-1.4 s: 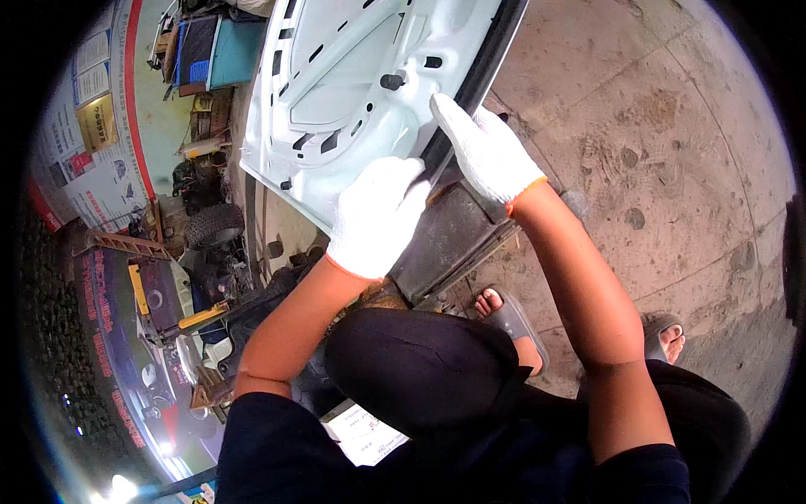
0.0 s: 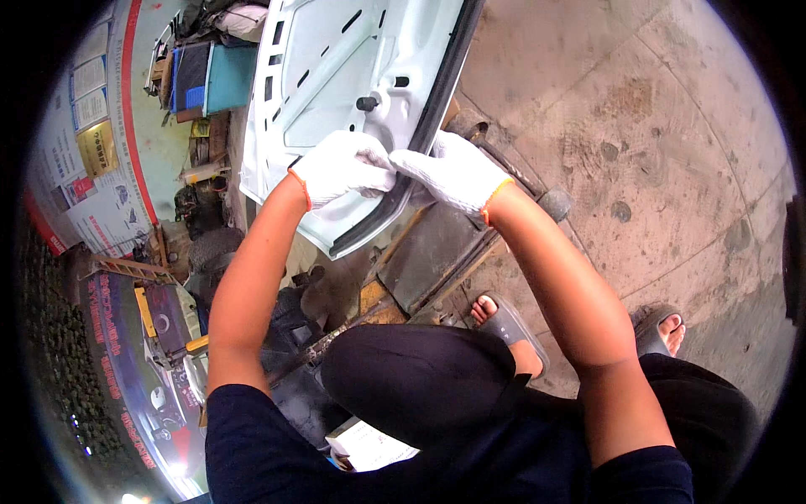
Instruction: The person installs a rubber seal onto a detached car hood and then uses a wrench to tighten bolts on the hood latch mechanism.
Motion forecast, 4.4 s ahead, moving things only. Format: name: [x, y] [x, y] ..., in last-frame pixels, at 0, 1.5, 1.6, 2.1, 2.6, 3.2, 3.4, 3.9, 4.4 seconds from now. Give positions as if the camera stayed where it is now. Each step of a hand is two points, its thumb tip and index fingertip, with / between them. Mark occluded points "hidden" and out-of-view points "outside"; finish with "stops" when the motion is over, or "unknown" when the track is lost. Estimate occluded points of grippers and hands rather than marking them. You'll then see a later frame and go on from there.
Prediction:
black rubber seal strip: [435, 106] [434, 76] [411, 77] [428, 75] [436, 82] [449, 65] [449, 63] [418, 87] [430, 100]
left hand: [390, 177]/[388, 173] [417, 118]/[405, 109] [406, 119]/[395, 114] [420, 115]/[402, 107] [411, 107]/[408, 101] [415, 129]/[413, 115] [422, 132]/[415, 116] [403, 125]/[395, 110] [414, 127]/[403, 110]
right hand: [389, 160]/[396, 166] [448, 61]/[421, 84] [454, 60]/[423, 83] [451, 50]/[417, 77] [453, 53]/[415, 87] [448, 64]/[426, 102] [448, 61]/[427, 101] [443, 63]/[422, 96] [448, 63]/[415, 125]

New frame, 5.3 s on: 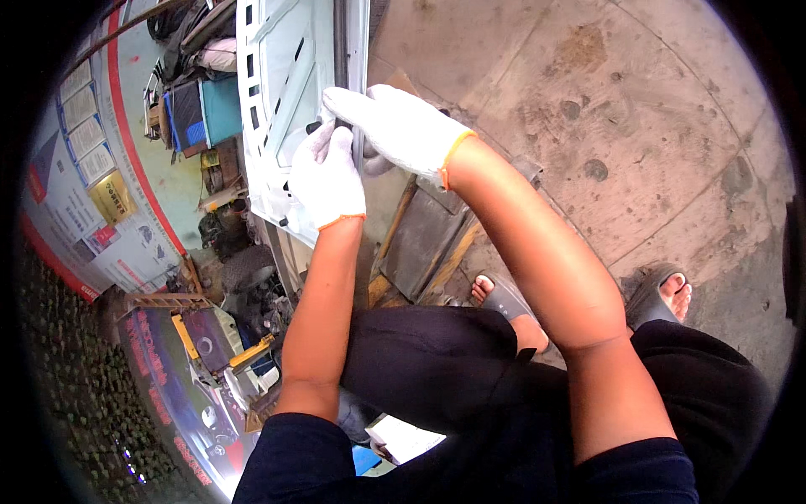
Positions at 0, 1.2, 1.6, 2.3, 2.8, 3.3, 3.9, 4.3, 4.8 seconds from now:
black rubber seal strip: [343, 123] [359, 125] [360, 125] [363, 105] [364, 102] [373, 99] [371, 97] [371, 106] [385, 112]
left hand: [343, 131]/[331, 124] [351, 122]/[345, 116] [345, 125]/[345, 118] [352, 129]/[339, 123] [351, 129]/[333, 122] [362, 127]/[343, 123] [363, 126]/[347, 119] [340, 114]/[340, 129] [368, 124]/[359, 136]
right hand: [330, 102]/[361, 126] [348, 90]/[361, 123] [344, 98]/[358, 114] [357, 118]/[354, 118] [354, 118]/[347, 110] [358, 117]/[354, 109] [358, 108]/[354, 105] [371, 99]/[365, 107] [365, 109]/[361, 113]

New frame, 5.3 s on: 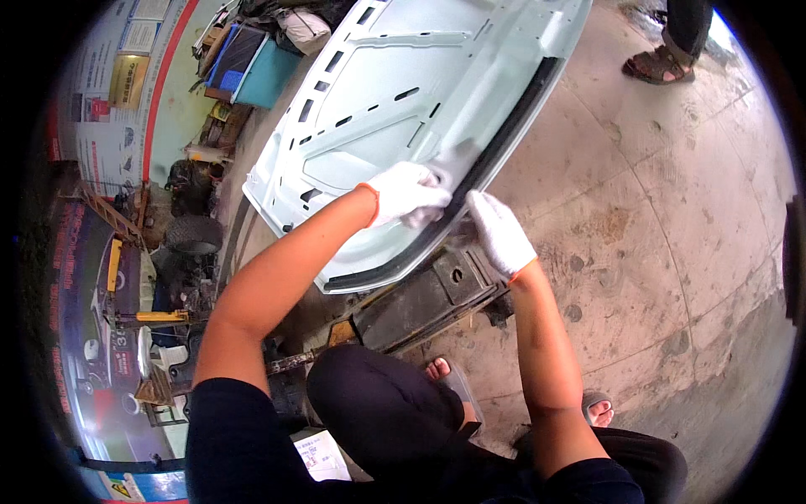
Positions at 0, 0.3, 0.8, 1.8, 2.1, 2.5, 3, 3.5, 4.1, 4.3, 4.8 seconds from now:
black rubber seal strip: [456, 205] [467, 214] [480, 166] [466, 152] [471, 153] [457, 193] stops
left hand: [449, 190]/[437, 196] [483, 163]/[475, 160] [480, 169]/[463, 155] [458, 157]/[448, 148] [464, 157]/[453, 149] [467, 157]/[458, 149] [464, 156]/[455, 151] [463, 161]/[455, 156] stops
right hand: [469, 196]/[457, 199] [509, 150]/[504, 150] [510, 125]/[490, 139] [502, 124]/[482, 150] [501, 126]/[486, 153] [501, 127]/[481, 147] [508, 128]/[484, 143] [502, 147]/[482, 143] [503, 148]/[487, 147] [500, 144]/[486, 145] [499, 150]/[474, 151]

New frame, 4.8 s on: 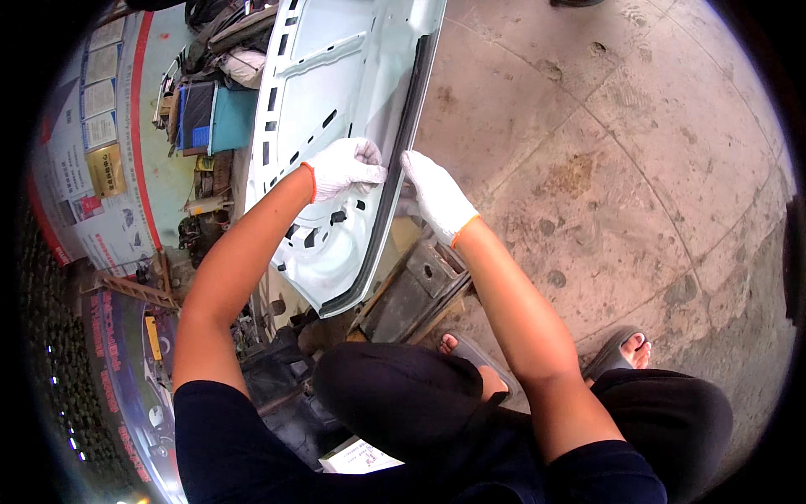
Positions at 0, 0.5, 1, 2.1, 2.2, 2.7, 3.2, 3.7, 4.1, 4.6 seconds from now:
black rubber seal strip: [387, 202] [388, 206] [392, 213] [386, 191] [386, 191] [384, 194] [388, 191] stops
left hand: [385, 175]/[379, 168] [386, 174]/[378, 168] [390, 177]/[385, 167] [392, 108]/[386, 107] [391, 108]/[386, 107] [397, 105]/[379, 104] [396, 110]/[395, 102] [401, 108]/[394, 101] [402, 112]/[397, 107] [403, 111]/[397, 109]
right hand: [405, 154]/[389, 159] [394, 167]/[394, 159] [389, 169]/[404, 156] [434, 121]/[405, 128] [434, 121]/[405, 128] [416, 133]/[400, 134] [414, 136]/[405, 132] [409, 139]/[404, 129] [395, 150]/[407, 127] [385, 154]/[406, 129]

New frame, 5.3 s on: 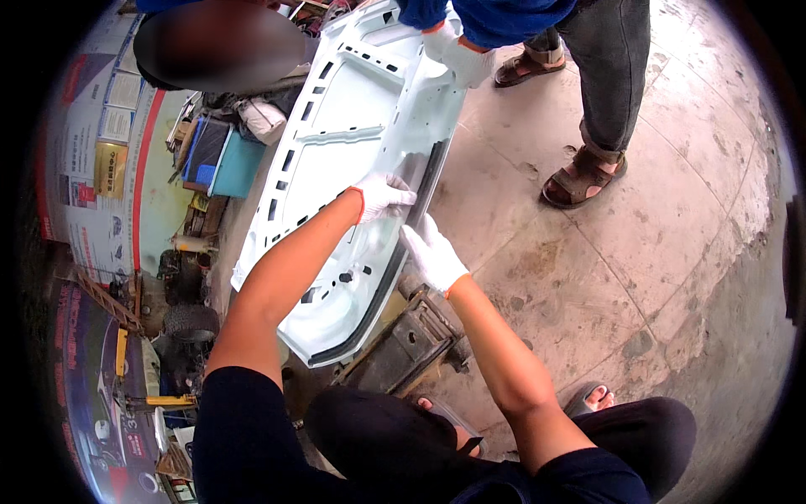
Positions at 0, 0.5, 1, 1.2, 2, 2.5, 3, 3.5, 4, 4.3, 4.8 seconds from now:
black rubber seal strip: [397, 260] [378, 265] [376, 266] [376, 267] [436, 174] [430, 249] [439, 232] [391, 285] stops
left hand: [409, 200]/[402, 198] [418, 166]/[405, 167] [408, 161]/[401, 162] [409, 162]/[402, 162] [443, 174]/[432, 158] [438, 162]/[431, 159] [439, 148]/[429, 162] [404, 183]/[397, 176] [442, 414]/[430, 396] [412, 404]/[428, 381] [479, 390]/[477, 411]
right hand: [398, 233]/[406, 221] [395, 216]/[420, 182] [399, 209]/[418, 183] [400, 213]/[415, 186] [437, 150]/[436, 156] [443, 146]/[444, 151] [441, 148]/[444, 154] [466, 164]/[466, 176] [485, 420]/[503, 404] [443, 418]/[451, 383] [486, 372]/[453, 349]

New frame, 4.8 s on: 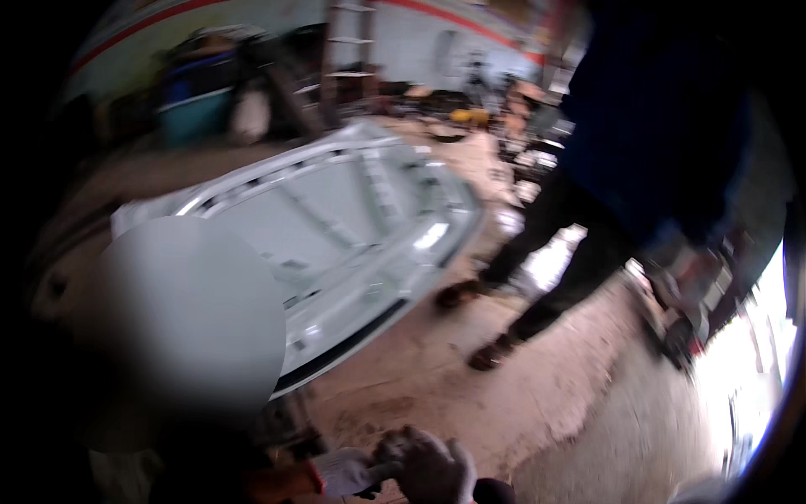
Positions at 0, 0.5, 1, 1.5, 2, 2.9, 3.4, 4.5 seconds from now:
left hand: [391, 469]/[373, 489] [380, 476]/[361, 473] [354, 493]/[334, 477] [353, 494]/[336, 478] [357, 499]/[340, 481] [350, 497]/[333, 482] [358, 501]/[344, 484] [224, 496]/[215, 497]
right hand: [434, 447]/[394, 435] [430, 437]/[401, 439] [389, 476]/[380, 472] [383, 478]/[377, 463] [374, 497]/[375, 474] [371, 495]/[379, 475] [371, 493]/[380, 481] outside

